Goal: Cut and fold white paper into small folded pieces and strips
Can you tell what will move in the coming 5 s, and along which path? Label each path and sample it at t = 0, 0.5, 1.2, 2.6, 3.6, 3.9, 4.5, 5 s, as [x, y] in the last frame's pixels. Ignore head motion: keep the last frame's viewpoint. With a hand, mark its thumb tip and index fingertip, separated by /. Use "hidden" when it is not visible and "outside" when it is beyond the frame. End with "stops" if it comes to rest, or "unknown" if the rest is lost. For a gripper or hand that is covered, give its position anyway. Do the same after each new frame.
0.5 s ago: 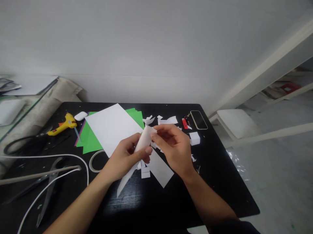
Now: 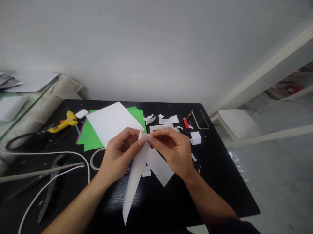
white paper strip: [137, 167] [132, 169] [130, 172] [129, 171] [128, 171] [130, 170] [136, 163] [135, 160]
left hand: [144, 139]/[144, 140] [144, 139]/[141, 144] [142, 139]/[140, 146] [144, 143]/[141, 149] [144, 141]/[140, 148] [146, 141]/[142, 148] [141, 135]/[141, 141] [142, 136]/[141, 141]
right hand: [147, 142]/[149, 137] [144, 147]/[146, 139] [145, 146]/[146, 140] [145, 152]/[149, 146] [146, 147]/[148, 142] [145, 145]/[149, 147] [149, 139]/[152, 144] [152, 136]/[154, 142]

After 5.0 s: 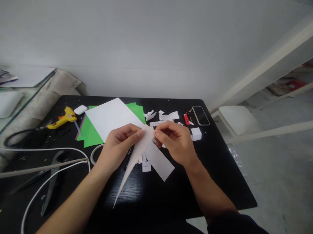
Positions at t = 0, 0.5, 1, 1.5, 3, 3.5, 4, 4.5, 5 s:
white paper strip: [136, 156] [137, 164] [146, 130] [138, 114] [156, 147] [147, 158] [149, 164] [155, 172] [158, 171]
left hand: [143, 132]/[142, 136] [149, 138]/[146, 144] [135, 136]/[133, 137] [89, 115]/[122, 116] [157, 154]/[152, 153] [143, 136]/[141, 138] [146, 137]/[143, 141] [144, 139]/[144, 135] [144, 143]/[148, 138]
right hand: [153, 132]/[155, 137] [147, 136]/[150, 138] [178, 112]/[177, 117] [176, 114]/[174, 118] [152, 131]/[157, 125] [138, 150]/[145, 134] [148, 135]/[149, 130] [148, 136]/[150, 131] [146, 142]/[149, 133]

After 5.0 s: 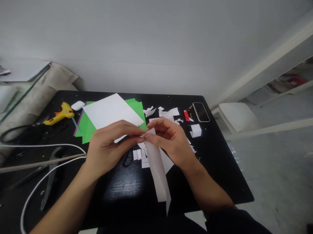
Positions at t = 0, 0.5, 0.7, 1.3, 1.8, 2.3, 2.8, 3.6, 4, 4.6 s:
white paper strip: [157, 168] [159, 169] [159, 169] [159, 169] [159, 168] [158, 165] [157, 163] [157, 161] [156, 159] [156, 156]
left hand: [143, 139]/[147, 133] [143, 140]/[146, 134] [143, 139]/[147, 135] [143, 139]/[147, 135] [143, 139]/[146, 135] [137, 133]/[139, 130] [139, 134]/[138, 141] [140, 134]/[138, 140] [139, 133]/[138, 139] [135, 130]/[135, 137]
right hand: [144, 138]/[148, 128] [145, 138]/[148, 128] [144, 138]/[148, 128] [144, 138]/[148, 128] [144, 138]/[149, 127] [144, 136]/[150, 124] [142, 138]/[148, 126] [142, 138]/[147, 126] [145, 130]/[147, 127] [145, 130]/[143, 132]

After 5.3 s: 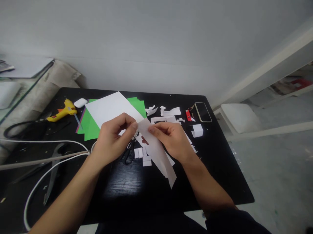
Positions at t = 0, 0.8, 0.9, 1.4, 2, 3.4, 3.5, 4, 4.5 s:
white paper strip: [156, 148] [146, 141] [145, 141] [146, 138] [145, 138] [140, 133] [138, 132] [134, 127] [123, 121]
left hand: [134, 124]/[133, 131] [127, 115]/[127, 122] [125, 115]/[125, 121] [142, 122]/[138, 135] [140, 123]/[131, 140] [144, 127]/[141, 136] [143, 126]/[138, 136] [145, 127]/[140, 135] [139, 124]/[136, 130]
right hand: [146, 127]/[142, 130] [142, 132]/[141, 143] [142, 133]/[142, 143] [143, 130]/[140, 137] [144, 131]/[143, 142] [142, 133]/[142, 140] [143, 132]/[142, 140] [143, 130]/[142, 138] [144, 131]/[143, 134]

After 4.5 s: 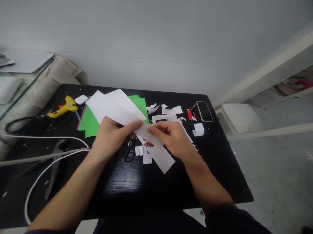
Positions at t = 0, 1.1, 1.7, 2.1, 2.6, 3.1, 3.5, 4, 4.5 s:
white paper strip: [124, 118] [120, 114] [125, 119] [136, 128] [142, 132] [115, 117] [139, 131] [143, 135] [106, 112]
left hand: [141, 122]/[137, 127] [141, 121]/[137, 127] [127, 111]/[123, 117] [133, 115]/[131, 117] [139, 120]/[135, 123] [115, 105]/[111, 106] [139, 119]/[136, 122] [148, 124]/[145, 127] [107, 100]/[103, 102]
right hand: [146, 128]/[145, 132] [147, 128]/[147, 131] [146, 128]/[146, 132] [143, 134]/[144, 134] [144, 132]/[146, 134] [151, 140]/[152, 142] [150, 131]/[149, 132] [146, 130]/[147, 132] [153, 141]/[155, 144]

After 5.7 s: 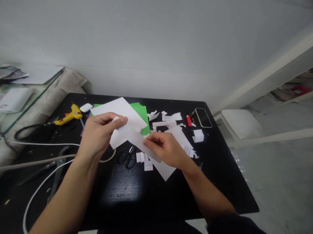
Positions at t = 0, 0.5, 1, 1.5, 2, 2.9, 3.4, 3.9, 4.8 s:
white paper strip: [134, 136] [141, 158] [140, 187] [139, 185] [138, 184] [139, 185] [138, 184] stops
left hand: [127, 119]/[123, 119] [138, 150]/[136, 150] [126, 196]/[130, 185] [135, 205]/[139, 189] [128, 198]/[135, 185] [135, 200]/[137, 181] [131, 202]/[131, 180] [122, 200]/[119, 179] [122, 200]/[118, 180]
right hand: [143, 141]/[144, 148] [152, 159]/[151, 157] [146, 207]/[139, 198] [146, 202]/[139, 190] [146, 197]/[138, 187] [158, 192]/[151, 182] [160, 192]/[150, 182] [155, 189]/[149, 186] [136, 176]/[141, 181]

